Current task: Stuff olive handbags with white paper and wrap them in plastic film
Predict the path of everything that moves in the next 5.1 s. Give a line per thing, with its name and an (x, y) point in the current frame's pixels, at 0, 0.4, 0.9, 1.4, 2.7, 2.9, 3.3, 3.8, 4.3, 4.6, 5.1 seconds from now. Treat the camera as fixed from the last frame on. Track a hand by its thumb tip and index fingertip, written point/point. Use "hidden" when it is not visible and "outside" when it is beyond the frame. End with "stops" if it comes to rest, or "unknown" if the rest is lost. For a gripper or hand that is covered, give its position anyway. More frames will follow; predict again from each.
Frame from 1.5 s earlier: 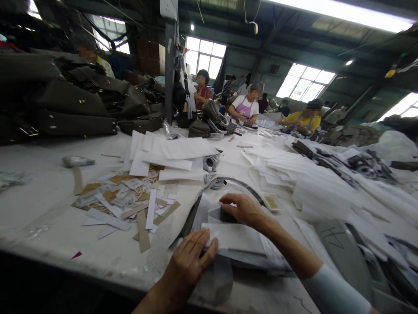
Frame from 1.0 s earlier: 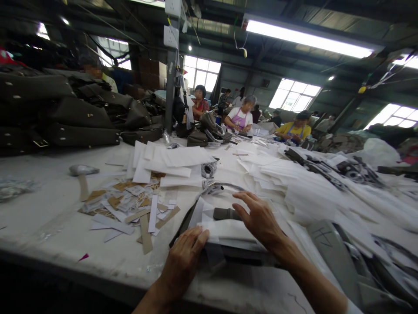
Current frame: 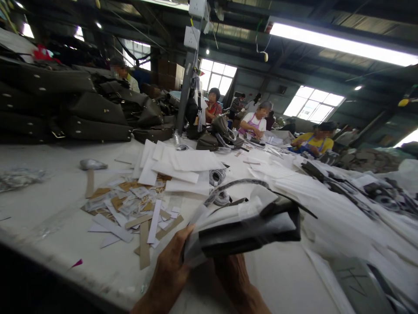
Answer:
olive handbag in white wrapping: (245, 228) (249, 250) (252, 258) (252, 267) (248, 269) (249, 270) (249, 272) (248, 267) (249, 266) (251, 273) (251, 270)
left hand: (181, 257)/(194, 228) (199, 261)/(215, 244) (203, 262)/(221, 251) (208, 270)/(223, 259) (207, 272)/(218, 260) (207, 274)/(219, 259) (209, 281)/(223, 271) (209, 283)/(223, 270) (209, 282)/(225, 264) (210, 285)/(225, 268) (212, 291)/(222, 275)
right hand: (210, 250)/(204, 245) (211, 276)/(210, 291) (205, 312)/outside (246, 289)/(225, 264) (221, 276)/(214, 275) (220, 279)/(211, 275) outside outside outside outside (232, 269)/(228, 281)

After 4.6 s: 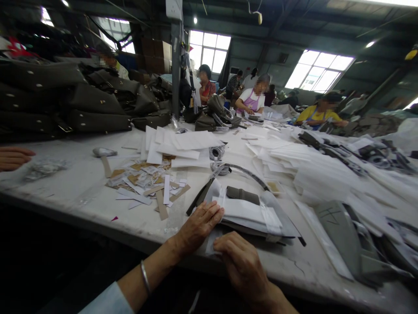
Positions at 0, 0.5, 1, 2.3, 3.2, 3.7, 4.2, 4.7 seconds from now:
left hand: (214, 224)/(225, 213) (216, 227)/(223, 216) (219, 206)/(217, 214) (221, 207)/(216, 213) (222, 207)/(218, 214) (226, 210)/(218, 210) (220, 206)/(218, 206) (214, 205)/(218, 204)
right hand: (223, 250)/(215, 256) (229, 210)/(226, 218) (224, 204)/(225, 209) (222, 204)/(223, 197) (223, 208)/(223, 190) (224, 200)/(222, 191) (226, 202)/(225, 201) (227, 203)/(226, 202)

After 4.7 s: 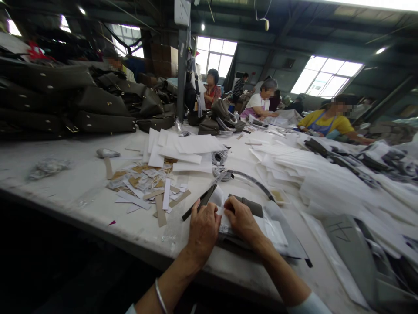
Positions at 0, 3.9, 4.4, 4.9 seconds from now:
olive handbag in white wrapping: (247, 224) (235, 213) (237, 216) (239, 219)
piece of clear tape: hidden (409, 312) outside outside
right hand: (228, 211)/(227, 210) (417, 298)/outside outside outside

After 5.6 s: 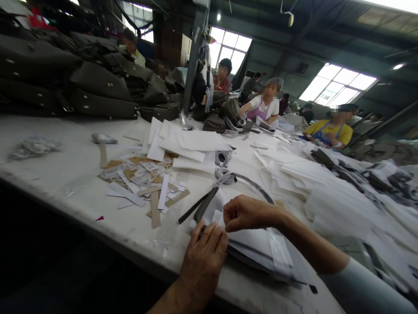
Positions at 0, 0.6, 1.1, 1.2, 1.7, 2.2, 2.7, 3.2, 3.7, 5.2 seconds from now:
olive handbag in white wrapping: (248, 240) (242, 235) (247, 236) (247, 233) (246, 237) (237, 237) (236, 248) (231, 241) (233, 242) (233, 239)
left hand: (225, 245)/(229, 234) (224, 249)/(230, 234) (223, 247)/(230, 232) (222, 246)/(230, 232) (221, 241)/(228, 233) (217, 213)/(214, 194) (199, 202)/(199, 198) (168, 186)/(163, 183) (171, 192)/(170, 196) unknown
right hand: (230, 231)/(230, 228) (225, 231)/(222, 228) (227, 227)/(224, 226) (225, 226)/(223, 225) (223, 203)/(221, 194) (229, 200)/(229, 209) (223, 241)/(227, 214) (219, 239)/(221, 213) (218, 239)/(220, 216) (211, 196)/(206, 201)

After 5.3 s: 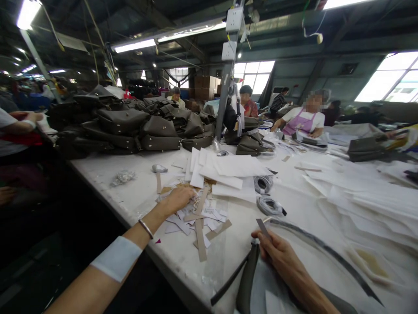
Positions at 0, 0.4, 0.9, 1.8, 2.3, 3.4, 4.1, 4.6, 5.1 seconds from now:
grey-brown cardboard strip: (263, 229) (256, 233) (297, 216) (315, 253) stops
brown hang tag with string: hidden hidden (233, 212) (256, 214) (267, 223) (310, 266) hidden hidden (264, 237)
left hand: (189, 197)/(194, 201) (195, 192)/(194, 194) (237, 183)/(230, 191) (257, 182)/(271, 190) (279, 206)/(277, 208) (264, 218)/(265, 222) (264, 236)/(261, 231) (249, 232)/(251, 235) (252, 222)/(249, 226)
right hand: (257, 232)/(250, 237) (251, 239)/(250, 248) (298, 217)/(277, 219) (292, 225)/(289, 222) (295, 219)/(289, 226) (327, 222)/(323, 230) unknown

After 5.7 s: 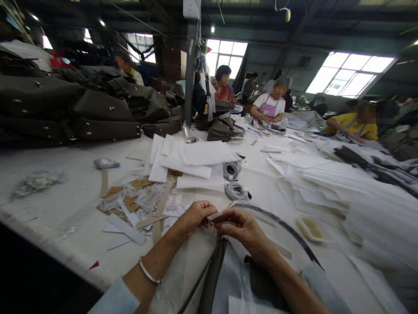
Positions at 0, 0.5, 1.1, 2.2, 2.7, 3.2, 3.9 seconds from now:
grey-brown cardboard strip: (279, 249) (279, 249) (279, 249) (279, 249) (273, 245) (286, 234) (312, 212)
brown hang tag with string: (216, 216) (218, 222) (219, 216) (216, 225) stops
coiled strap in plastic: (236, 191) (236, 191) (236, 191) (236, 191) (238, 193) (249, 229) (244, 224)
left hand: (219, 210)/(216, 215) (223, 213)/(221, 216) (219, 220)/(220, 217) (230, 190)/(233, 189) (247, 189)/(243, 184) (248, 219)/(245, 215) (245, 215)/(245, 198)
right hand: (221, 226)/(219, 221) (218, 221)/(223, 229) (224, 216)/(223, 219) (259, 222)/(257, 224) (270, 251)/(265, 242) unknown

